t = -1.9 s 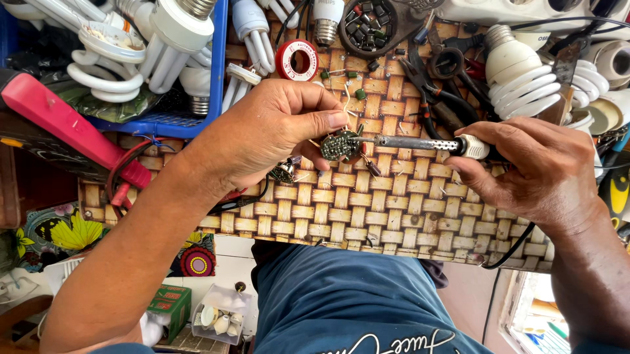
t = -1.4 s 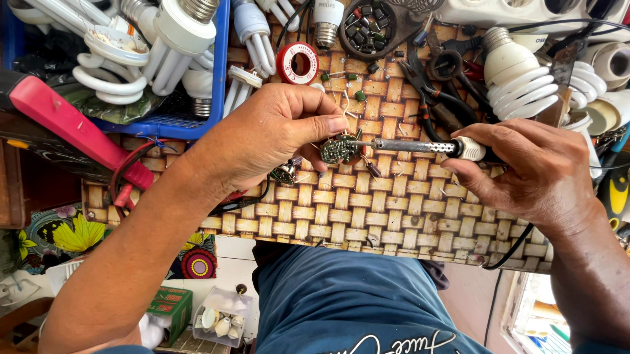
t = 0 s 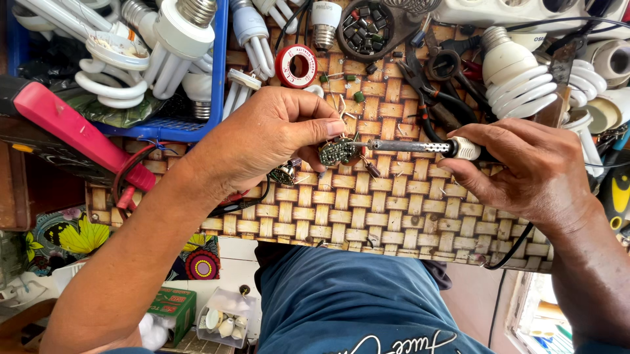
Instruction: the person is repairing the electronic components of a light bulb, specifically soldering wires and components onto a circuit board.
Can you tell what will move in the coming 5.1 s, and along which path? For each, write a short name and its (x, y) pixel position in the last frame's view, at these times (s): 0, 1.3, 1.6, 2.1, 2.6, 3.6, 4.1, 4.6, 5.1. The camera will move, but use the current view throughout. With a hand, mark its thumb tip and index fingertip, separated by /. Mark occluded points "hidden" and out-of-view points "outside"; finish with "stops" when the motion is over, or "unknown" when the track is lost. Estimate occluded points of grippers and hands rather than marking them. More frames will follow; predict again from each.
soldering iron: (440, 148) (429, 147) (425, 147) (424, 148) (425, 148) (413, 100) (408, 104) (413, 98) (413, 98)
round circuit board with yellow transformer and capacitor: (339, 152) (337, 153) (336, 153) (338, 152) (339, 153) (349, 155) (349, 155) (355, 163) (360, 162)
short white wire: (343, 111) (333, 114) (330, 114) (326, 113) (323, 114) (315, 128) (342, 143) (370, 159) (390, 147)
left hand: (344, 129)/(346, 137) (336, 133)/(339, 135) (333, 133)/(336, 137) (333, 132)/(332, 134) (332, 136)/(331, 139) (316, 137)/(318, 136) (324, 143)/(324, 143) (358, 161)/(362, 153) (376, 169)/(372, 155)
right hand: (448, 169)/(458, 133) (429, 164)/(449, 133) (425, 162)/(447, 132) (422, 162)/(447, 134) (420, 162)/(447, 137) (412, 122)/(441, 100) (398, 127)/(409, 112) (378, 155)/(388, 147) (404, 135)/(416, 135)

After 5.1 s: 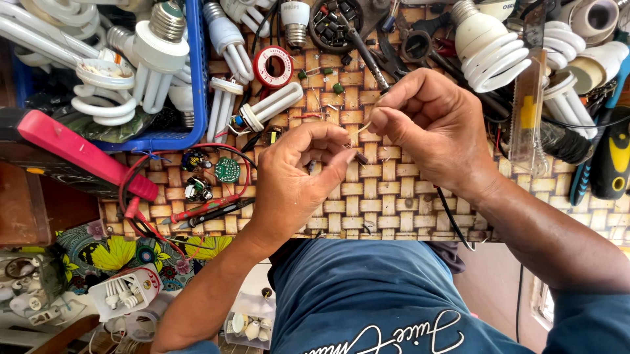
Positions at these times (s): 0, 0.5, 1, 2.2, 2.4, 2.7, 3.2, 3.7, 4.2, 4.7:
round circuit board with yellow transformer and capacitor: (336, 147) (339, 146) (334, 143) (356, 119) (346, 118) (330, 120) (335, 132) (324, 124) stops
short white wire: (362, 129) (341, 137) (362, 107) (368, 99) (366, 100) (368, 98) (367, 98) (375, 98) (348, 123) (348, 124)
left hand: (352, 152)/(346, 139) (329, 140)/(331, 134) (323, 141)/(322, 138) (351, 137)/(343, 106) (342, 134)/(332, 94) (332, 135)/(318, 104) (334, 144)/(319, 116) (325, 142)/(307, 106) (327, 141)/(307, 108) (330, 144)/(311, 115)
right hand: (373, 115)/(386, 114) (361, 140)/(352, 132) (369, 110)/(380, 106) (378, 104)/(377, 110) (377, 105)/(374, 109) (377, 104)/(378, 111) (377, 104)/(376, 109) (380, 109)/(387, 100) (363, 135)/(360, 124) (365, 135)/(364, 123)

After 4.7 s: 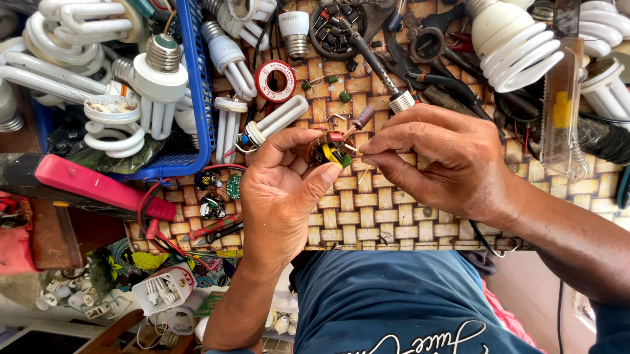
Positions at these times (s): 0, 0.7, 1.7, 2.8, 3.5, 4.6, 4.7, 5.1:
round circuit board with yellow transformer and capacitor: (330, 151) (333, 153) (327, 155) (330, 162) stops
left hand: (334, 169)/(313, 139) (339, 173)/(313, 145) (325, 174)/(301, 146) (333, 176)/(318, 145) (341, 177)/(325, 146) (328, 170)/(327, 141) stops

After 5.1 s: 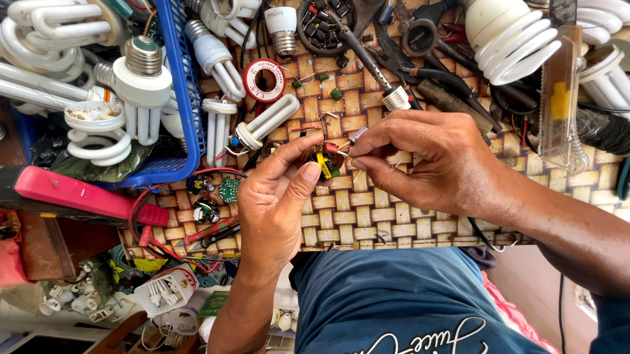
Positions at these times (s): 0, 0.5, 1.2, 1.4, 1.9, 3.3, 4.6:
round circuit board with yellow transformer and capacitor: (325, 161) (322, 162) (325, 163) (326, 163) (326, 162) (330, 164) (337, 160)
left hand: (316, 167)/(317, 138) (316, 168)/(313, 141) (328, 177)/(315, 144) (331, 179)/(315, 143) (329, 179)/(315, 143) (333, 180)/(318, 148) (347, 176)/(331, 141)

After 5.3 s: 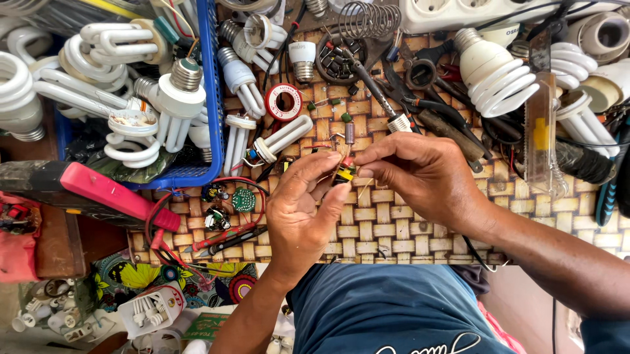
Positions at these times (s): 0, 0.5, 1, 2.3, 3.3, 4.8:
round circuit board with yellow transformer and capacitor: (344, 172) (339, 178) (335, 180) (304, 185) (264, 175) (256, 188)
small black and yellow transformer: (286, 165) (286, 165) (286, 165) (286, 165) (286, 165) (285, 147)
left hand: (343, 188)/(336, 163) (344, 197)/(326, 164) (349, 185)/(326, 167) (310, 187)/(309, 163) (267, 176)/(261, 163) (259, 190)/(255, 177)
right hand: (364, 167)/(356, 161) (363, 176)/(362, 172) (362, 183)/(351, 169) (319, 175)/(323, 178) (312, 127)/(316, 117) (293, 157)/(287, 142)

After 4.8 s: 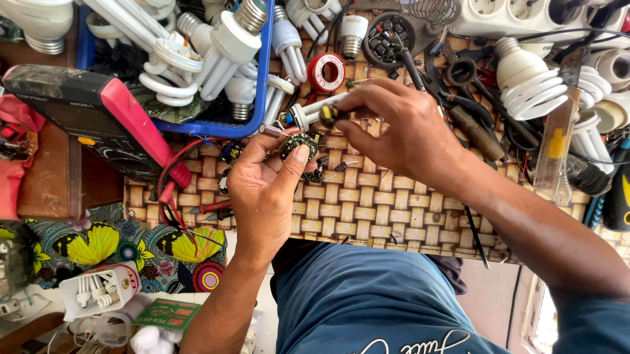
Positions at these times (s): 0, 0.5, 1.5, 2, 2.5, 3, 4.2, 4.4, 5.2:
soldering iron: (421, 88) (421, 88) (421, 88) (421, 88) (421, 88) (421, 88) (434, 107) (438, 113) (429, 145)
round circuit board with yellow transformer and capacitor: (298, 148) (294, 149) (330, 137) (337, 132) (339, 132) (339, 133) (352, 123) (350, 115) (347, 113)
small black and yellow transformer: (328, 115) (304, 91) stops
left hand: (303, 150)/(298, 137) (299, 151)/(293, 136) (333, 140)/(331, 123) (331, 140)/(330, 122) (337, 138)/(334, 119) (335, 137)/(334, 121) (350, 123)/(347, 108) (351, 114)/(348, 106) (348, 111)/(343, 104)
right hand: (340, 123)/(339, 107) (333, 151)/(332, 143) (350, 150)/(357, 143) (353, 147)/(366, 137) (354, 151)/(368, 139) (353, 151)/(368, 141) (428, 135)/(457, 135) (439, 136)/(460, 133) (428, 167)/(456, 149)

